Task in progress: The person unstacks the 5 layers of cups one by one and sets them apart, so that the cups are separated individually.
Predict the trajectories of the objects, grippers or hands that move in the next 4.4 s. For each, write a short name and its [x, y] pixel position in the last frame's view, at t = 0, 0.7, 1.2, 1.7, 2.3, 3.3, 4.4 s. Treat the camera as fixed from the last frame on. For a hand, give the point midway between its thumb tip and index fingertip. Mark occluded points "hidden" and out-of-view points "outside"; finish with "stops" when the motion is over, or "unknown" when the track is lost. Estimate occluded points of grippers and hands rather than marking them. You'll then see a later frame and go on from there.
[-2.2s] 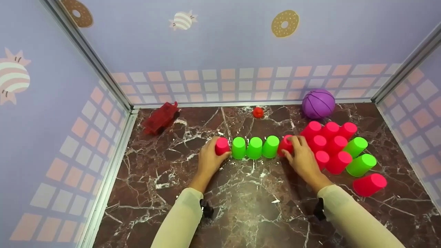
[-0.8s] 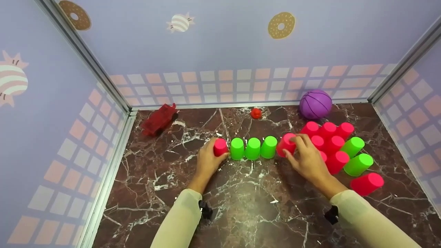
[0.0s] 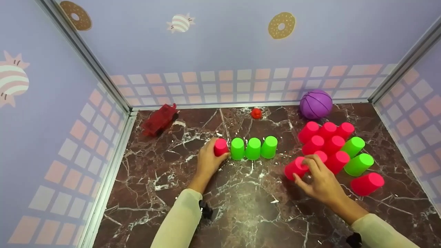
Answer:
red plastic cup: [296, 168] [333, 182] [341, 181] stops
right hand: [296, 167] [333, 179] [339, 177] [339, 174] [319, 147] [268, 139] [267, 139]

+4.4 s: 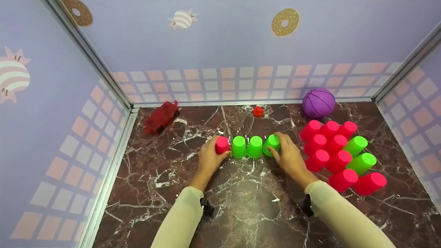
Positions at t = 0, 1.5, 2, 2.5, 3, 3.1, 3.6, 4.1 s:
green plastic cup: [271, 145] [285, 135] [288, 130] stops
green plastic cup: [255, 147] [255, 147] [255, 147] [255, 147] [255, 147] [254, 146] [259, 145] [288, 143]
right hand: [269, 138] [285, 127] [288, 122] [282, 119] [253, 137] [250, 139] [256, 137] [286, 135]

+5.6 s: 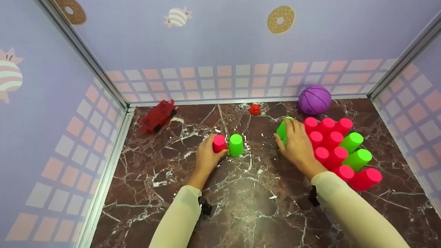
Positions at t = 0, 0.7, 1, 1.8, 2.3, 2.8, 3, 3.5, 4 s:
green plastic cup: [236, 145] [236, 145] [234, 145] [235, 145] [235, 146] [234, 145] [236, 144] [261, 125] [261, 125]
right hand: [277, 124] [233, 137] [230, 138] [231, 138] [231, 138] [231, 138] [233, 136] [259, 117] [259, 118]

